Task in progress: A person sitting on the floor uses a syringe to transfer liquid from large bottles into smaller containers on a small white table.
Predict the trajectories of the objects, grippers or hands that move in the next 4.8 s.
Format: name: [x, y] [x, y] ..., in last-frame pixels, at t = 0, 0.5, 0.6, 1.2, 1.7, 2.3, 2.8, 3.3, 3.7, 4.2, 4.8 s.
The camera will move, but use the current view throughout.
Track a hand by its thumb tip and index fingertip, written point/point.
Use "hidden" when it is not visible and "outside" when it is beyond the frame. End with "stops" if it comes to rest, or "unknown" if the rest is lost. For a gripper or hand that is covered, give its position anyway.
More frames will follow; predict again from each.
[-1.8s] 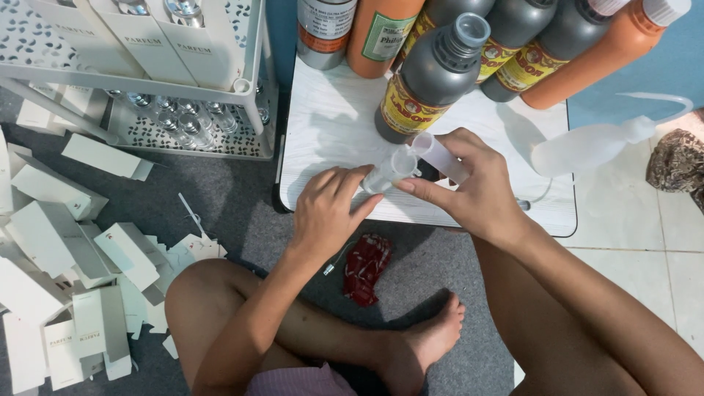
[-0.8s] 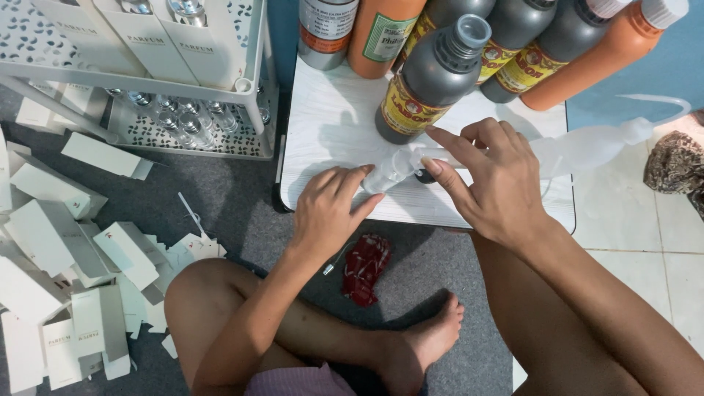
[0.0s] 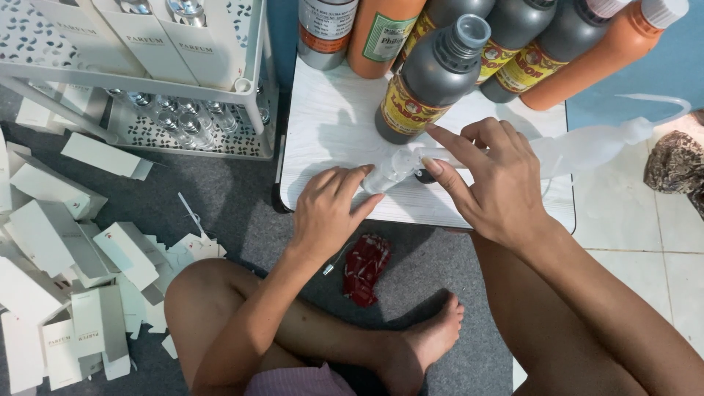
clear plastic measuring cylinder: [473, 158] [451, 173] [452, 173] [465, 162] [475, 158] [476, 157] [478, 157] [480, 155] [482, 154] [453, 164] [490, 141]
right hand: [430, 160]/[430, 129] [399, 184]/[409, 155] [400, 181]/[409, 157] [437, 153]/[428, 124] [431, 155]/[435, 119] [427, 159]/[435, 120] [427, 159]/[435, 119] [427, 160]/[436, 117] [423, 158]/[441, 107] [413, 178]/[419, 137] [469, 137]/[464, 128]

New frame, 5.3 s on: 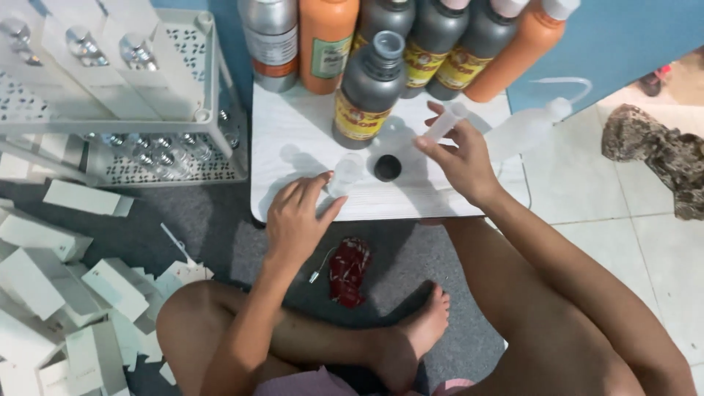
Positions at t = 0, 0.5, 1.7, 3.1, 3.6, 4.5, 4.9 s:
translucent squeeze bottle with curved spout: [521, 131] [521, 131] [541, 156] [560, 157] [578, 154] [589, 152] [584, 152]
right hand: [414, 139]/[433, 107] [528, 134]/[583, 107] [507, 186]/[545, 155] [525, 185]/[558, 152] [537, 181]/[571, 145] [545, 178]/[580, 146] [542, 178]/[576, 145]

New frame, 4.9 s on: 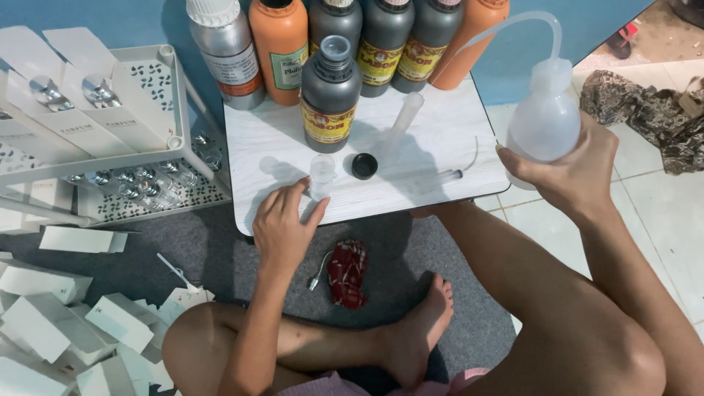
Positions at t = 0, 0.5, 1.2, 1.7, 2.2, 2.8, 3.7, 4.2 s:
translucent squeeze bottle with curved spout: [543, 122] [540, 124] [525, 115] [464, 114] [458, 115] [474, 115] [485, 128] [486, 128]
right hand: [508, 153]/[536, 117] [506, 156]/[537, 120] [488, 145]/[514, 107] [432, 137]/[466, 111] [476, 120]/[496, 124] [444, 136]/[475, 105] [455, 153]/[479, 118] [458, 153]/[482, 122]

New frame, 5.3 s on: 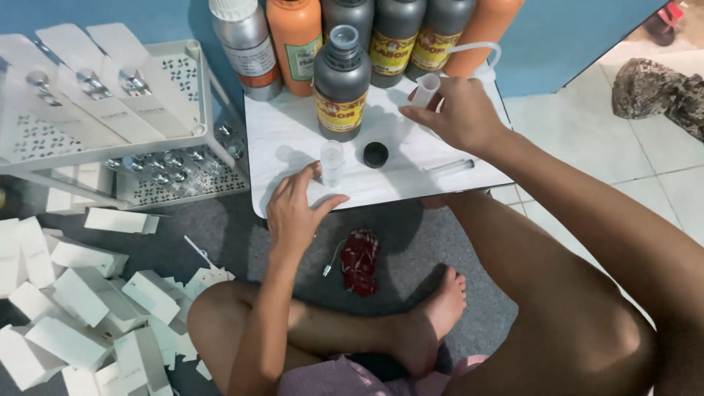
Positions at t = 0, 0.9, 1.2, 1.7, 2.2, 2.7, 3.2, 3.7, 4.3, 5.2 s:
clear plastic measuring cylinder: [419, 103] [430, 126] [408, 141] [404, 147] [412, 138] [423, 136] [434, 142] [428, 133] [400, 139] [412, 127]
left hand: [344, 196]/[315, 167] [281, 293]/[229, 277] [281, 258]/[251, 259] [271, 260]/[265, 263] [277, 264]/[268, 263] [282, 271]/[271, 274] [280, 267]/[267, 273] [281, 263]/[267, 266] stops
right hand: [410, 113]/[421, 104] [425, 133]/[441, 135] [402, 146]/[414, 142] [396, 144]/[406, 147] [399, 145]/[425, 142] [411, 134]/[423, 134] [423, 137]/[427, 141] [421, 130]/[436, 137] [407, 141]/[424, 153] [404, 131]/[425, 141]

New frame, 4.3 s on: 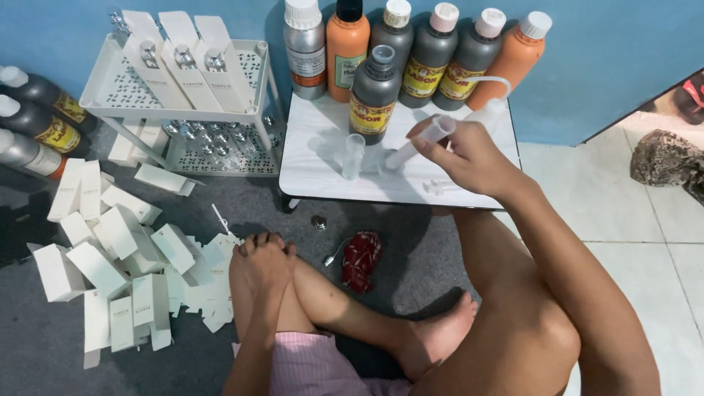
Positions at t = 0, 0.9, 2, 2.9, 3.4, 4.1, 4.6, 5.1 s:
clear plastic measuring cylinder: [416, 145] [427, 138] [429, 155] [422, 130] [403, 135] [399, 138] stops
right hand: [419, 143]/[432, 156] [419, 136]/[435, 148] [422, 144]/[434, 146] [419, 125]/[443, 108] [392, 140]/[389, 121] [389, 143]/[381, 124] stops

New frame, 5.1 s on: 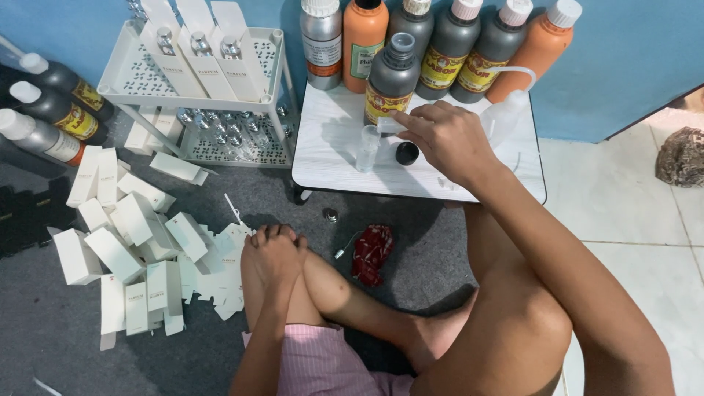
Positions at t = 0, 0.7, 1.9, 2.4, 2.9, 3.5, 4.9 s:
clear plastic measuring cylinder: [416, 126] [416, 126] [417, 128] [417, 127] [415, 127] [414, 127] [438, 117]
small clear plastic funnel: [370, 134] [370, 134] [370, 129] [371, 132] [371, 133] [371, 132] [412, 95]
left hand: [302, 237]/[290, 236] [302, 238]/[290, 236] [386, 141]/[368, 111] [386, 142]/[368, 115] [385, 142]/[369, 115] [385, 143]/[367, 114] [431, 105]/[417, 69]
right hand: [402, 130]/[394, 113] [403, 129]/[395, 112] [406, 135]/[400, 113] [405, 135]/[398, 115] [405, 135]/[398, 117] [405, 134]/[396, 117] [434, 121]/[443, 106]

